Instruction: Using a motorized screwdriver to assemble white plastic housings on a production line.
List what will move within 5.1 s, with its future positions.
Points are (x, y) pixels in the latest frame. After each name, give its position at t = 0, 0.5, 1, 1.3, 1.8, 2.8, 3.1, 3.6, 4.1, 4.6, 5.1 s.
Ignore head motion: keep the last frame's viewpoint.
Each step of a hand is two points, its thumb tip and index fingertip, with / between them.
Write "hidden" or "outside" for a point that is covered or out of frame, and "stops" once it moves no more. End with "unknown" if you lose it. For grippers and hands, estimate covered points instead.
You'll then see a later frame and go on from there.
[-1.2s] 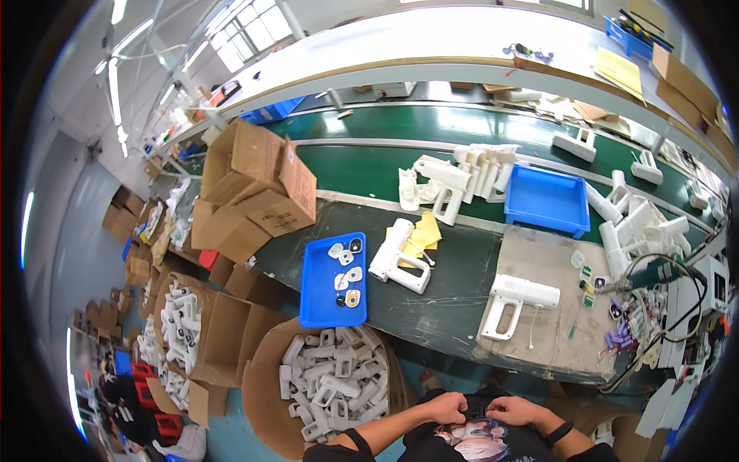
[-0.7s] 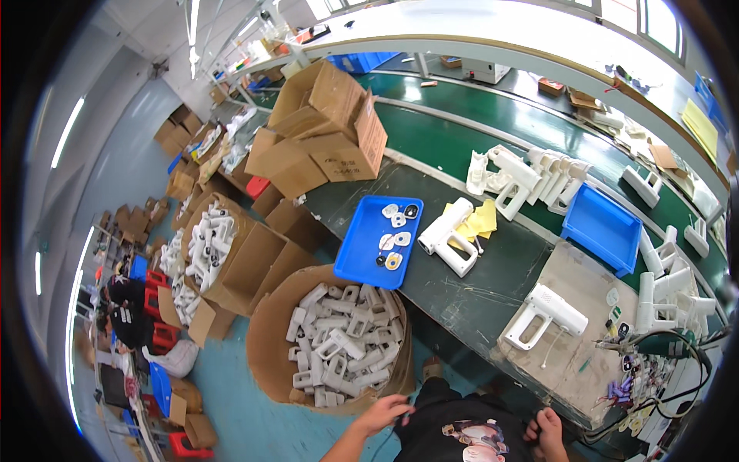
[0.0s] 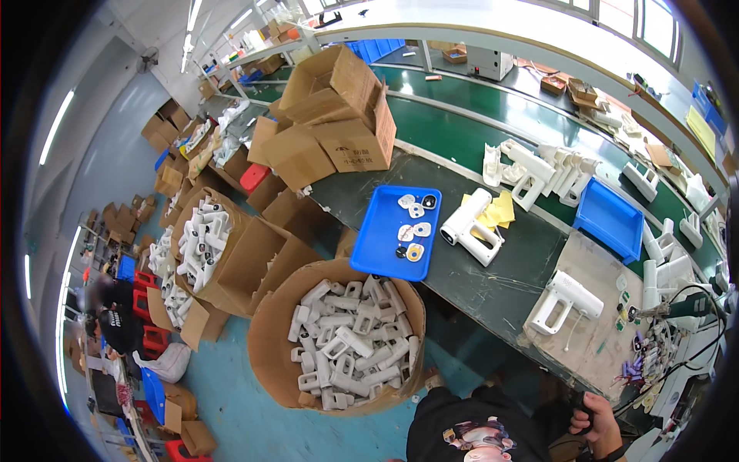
small black device with cable: (583, 413) (497, 398) (435, 396) (433, 390) (432, 387) (464, 342) (486, 318) (459, 329) (514, 314) (596, 354) (582, 375)
left hand: outside/(405, 460) (367, 284)/(372, 280) (452, 287)/(454, 287) (446, 296)/(448, 296) (449, 299)/(450, 300) (458, 348)/(447, 330) (473, 400)/(465, 371) (442, 362)/(444, 353) (413, 388)/(416, 385) (272, 450)/(269, 448) outside
right hand: (587, 397)/(582, 400) (485, 408)/(487, 394) (415, 414)/(432, 399) (412, 408)/(421, 402) (413, 395)/(416, 393) (451, 344)/(452, 346) (467, 326)/(468, 327) (445, 332)/(448, 340) (503, 315)/(495, 328) (596, 372)/(582, 365) (573, 395)/(569, 394)

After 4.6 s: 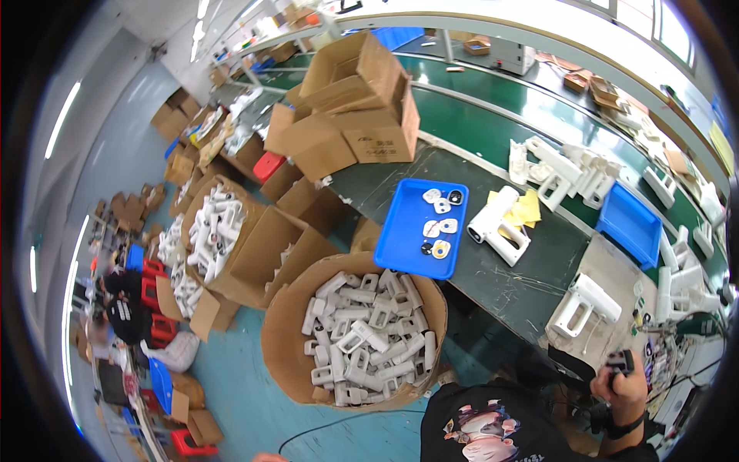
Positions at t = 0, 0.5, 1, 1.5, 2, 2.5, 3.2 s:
small black device with cable: (621, 363) (604, 382) (592, 410) (543, 451) hidden hidden hidden
left hand: (293, 459)/(291, 457) (402, 461)/(403, 461) outside outside outside (400, 460)/(404, 461) (384, 443)/(390, 443)
right hand: (621, 381)/(607, 373) (595, 400)/(590, 399) (581, 428)/(582, 432) outside outside outside outside

